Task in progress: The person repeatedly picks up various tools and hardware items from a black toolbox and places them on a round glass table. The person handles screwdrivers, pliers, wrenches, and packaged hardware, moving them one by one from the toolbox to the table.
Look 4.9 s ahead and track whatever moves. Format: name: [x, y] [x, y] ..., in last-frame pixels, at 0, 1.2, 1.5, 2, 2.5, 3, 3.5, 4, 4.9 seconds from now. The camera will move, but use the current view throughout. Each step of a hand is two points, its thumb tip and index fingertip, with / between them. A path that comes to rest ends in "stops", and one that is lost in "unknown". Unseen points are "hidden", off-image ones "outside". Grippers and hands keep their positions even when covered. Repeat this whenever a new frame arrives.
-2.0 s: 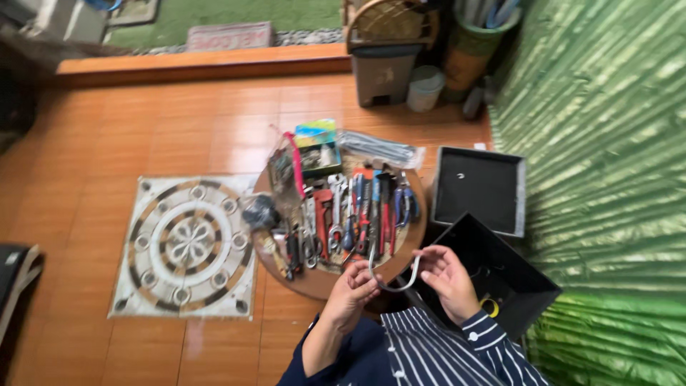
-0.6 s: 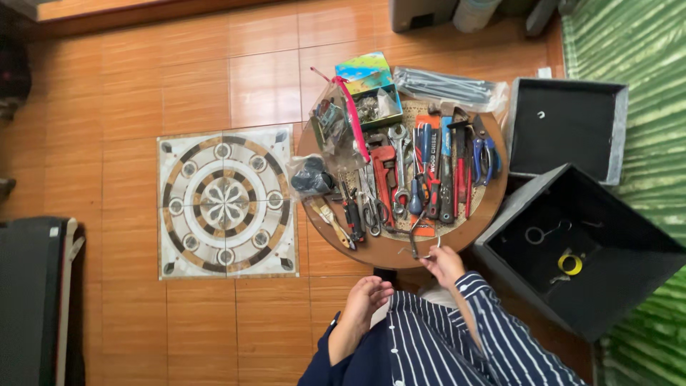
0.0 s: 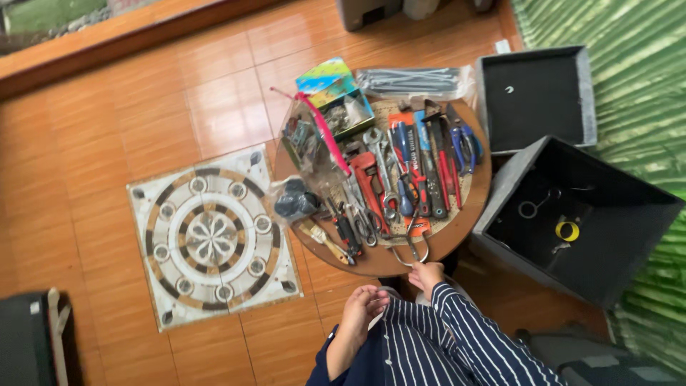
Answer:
small white clip: [509, 90] [509, 90] [509, 90] [512, 92] [466, 88] [374, 120] hidden hidden hidden
yellow tape roll: [567, 231] [567, 231] [567, 231] [567, 231] [567, 231] [567, 231] [567, 231] [567, 231] [560, 214]
left hand: [370, 292]/[374, 290] [496, 161]/[497, 154] [485, 156]/[488, 152] [485, 159]/[488, 156] [438, 135]/[437, 122] [377, 191]/[373, 179] [381, 208]/[382, 197] [469, 248]/[467, 235] [518, 250]/[513, 227]
right hand: [411, 261]/[411, 264] [514, 116]/[513, 117] [515, 106]/[520, 100] [505, 100]/[507, 97] [464, 97]/[455, 91] [384, 109]/[373, 114] [398, 166]/[393, 164] [529, 252]/[525, 247] [546, 224]/[544, 220]

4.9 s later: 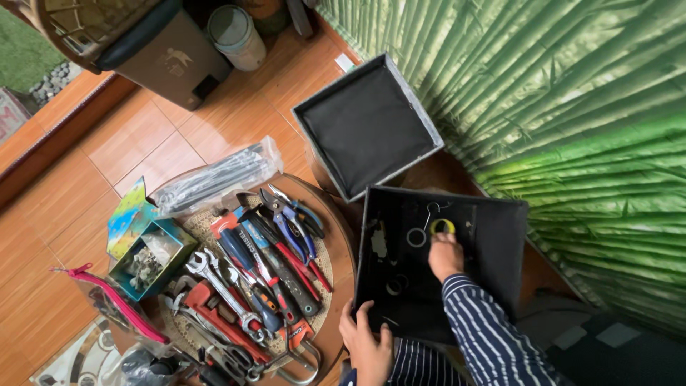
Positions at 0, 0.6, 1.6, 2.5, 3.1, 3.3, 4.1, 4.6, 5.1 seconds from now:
yellow tape roll: [442, 228] [420, 241] outside [185, 356] [174, 276] [173, 272] [110, 286] [174, 275] [219, 243]
thin whitish tape ring: [416, 237] [406, 245] outside [187, 352] [174, 276] [173, 269] hidden hidden [222, 242]
clear pouch with pink zipper: [116, 310] [116, 310] [116, 310] [116, 310] [116, 310] [105, 308] [128, 301] [141, 296] [99, 308]
left hand: [384, 327]/[369, 302] [380, 325]/[364, 302] outside [181, 365]/[176, 349] [126, 317]/[112, 316] [91, 317]/[85, 314] [75, 279]/[72, 266] [78, 274]/[78, 264] [119, 378]/[117, 361]
right hand: [434, 246]/[432, 240] [412, 243]/[414, 242] outside [182, 347]/[182, 339] [167, 263]/[166, 264] [158, 254]/[158, 258] [77, 278]/[93, 268] [152, 257]/[161, 255] [228, 232]/[225, 226]

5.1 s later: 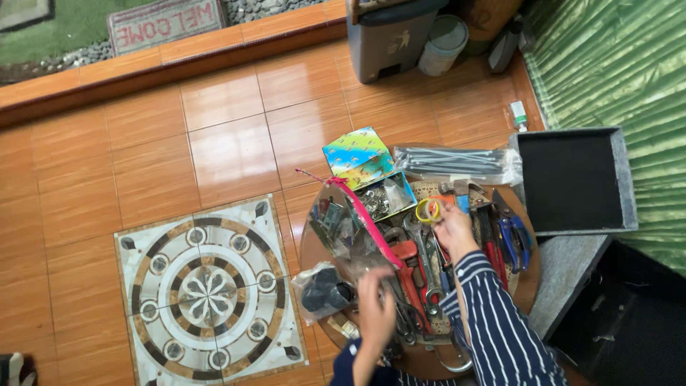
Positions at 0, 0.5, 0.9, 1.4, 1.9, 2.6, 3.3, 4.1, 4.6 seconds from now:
yellow tape roll: [428, 210] [445, 199] [445, 199] [445, 199] [445, 199] [445, 199] [445, 199] [445, 205] [446, 208]
thin whitish tape ring: [431, 210] [446, 198] [446, 198] [446, 198] [446, 198] [446, 198] hidden hidden hidden
bunch of small metal hooks and hardware: [614, 322] [614, 322] [614, 322] [611, 325] [605, 295] [591, 267] [615, 311] [427, 187] hidden
left hand: [385, 291]/[389, 276] [434, 311]/[441, 298] [551, 337]/[558, 328] [590, 347]/[597, 332] [596, 345]/[602, 334] [597, 348]/[603, 334] [588, 352]/[596, 336] [466, 353]/[469, 335] [456, 343]/[460, 327]
right hand: [442, 204]/[438, 198] [478, 219]/[474, 208] [562, 314]/[556, 310] [610, 317]/[608, 318] [605, 294]/[608, 291] [584, 268]/[585, 275] [605, 314]/[603, 313] [428, 194]/[432, 188] [450, 217]/[448, 197]

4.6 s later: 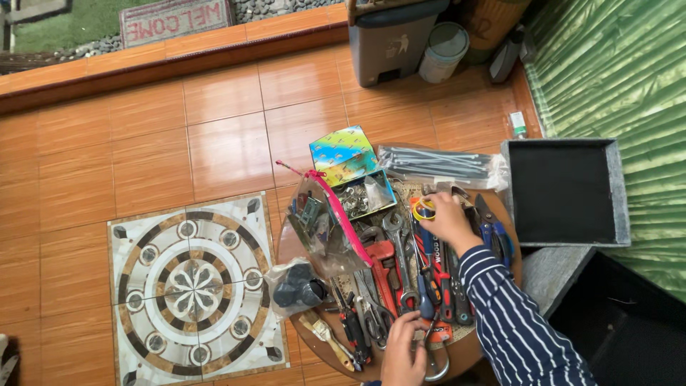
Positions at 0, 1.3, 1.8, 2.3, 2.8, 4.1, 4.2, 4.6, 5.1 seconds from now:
yellow tape roll: [424, 209] [405, 186] stops
small yellow-handled screwdriver: hidden hidden hidden [553, 272] [590, 338] [424, 365] [431, 365] [462, 329] [432, 279]
left hand: [419, 346]/[424, 328] [528, 356]/[523, 331] [540, 346]/[534, 325] [539, 339]/[532, 321] [557, 348]/[564, 348] [426, 378]/[424, 355] [429, 378]/[426, 358] outside/[437, 378] outside
right hand: [428, 218]/[427, 198] [600, 302]/[608, 298] [507, 289]/[511, 281] [547, 287]/[547, 279] [600, 357]/[599, 338] outside/[428, 382] outside/[436, 384] [461, 349]/[470, 347] [435, 287]/[445, 284]

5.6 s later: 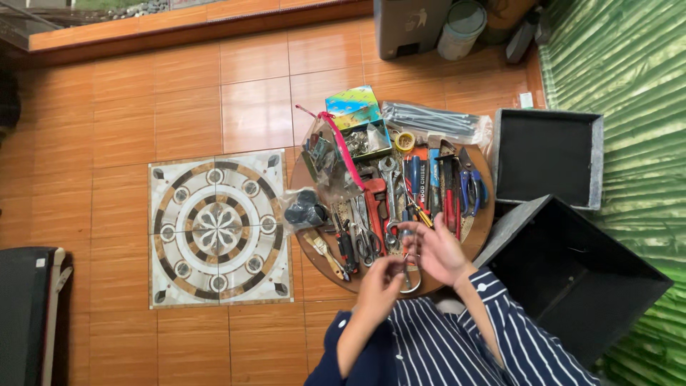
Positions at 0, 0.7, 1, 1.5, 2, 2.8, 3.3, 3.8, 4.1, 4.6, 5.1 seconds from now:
flat white plastic piece: hidden [398, 164] [361, 133] [355, 141] stops
black tape rolls: hidden hidden hidden hidden hidden hidden [518, 266] [482, 275] [420, 276] [381, 292] [444, 283]
left hand: [399, 277]/[398, 262] [355, 282]/[355, 274] [346, 287]/[344, 279] [355, 278]/[356, 268] [427, 279]/[430, 274] [498, 279]/[490, 266] [486, 277]/[479, 261] [469, 280]/[469, 277] [405, 282]/[404, 281] [361, 291]/[375, 287] [396, 304]/[396, 299]
right hand: [441, 216]/[403, 228] [399, 166]/[397, 160] [370, 143]/[364, 136] [385, 174]/[379, 166] [505, 292]/[500, 287] [494, 274]/[496, 266] [518, 267]/[521, 260] [483, 276]/[483, 263] [438, 271]/[430, 260] [384, 288]/[378, 280] [444, 283]/[449, 282]

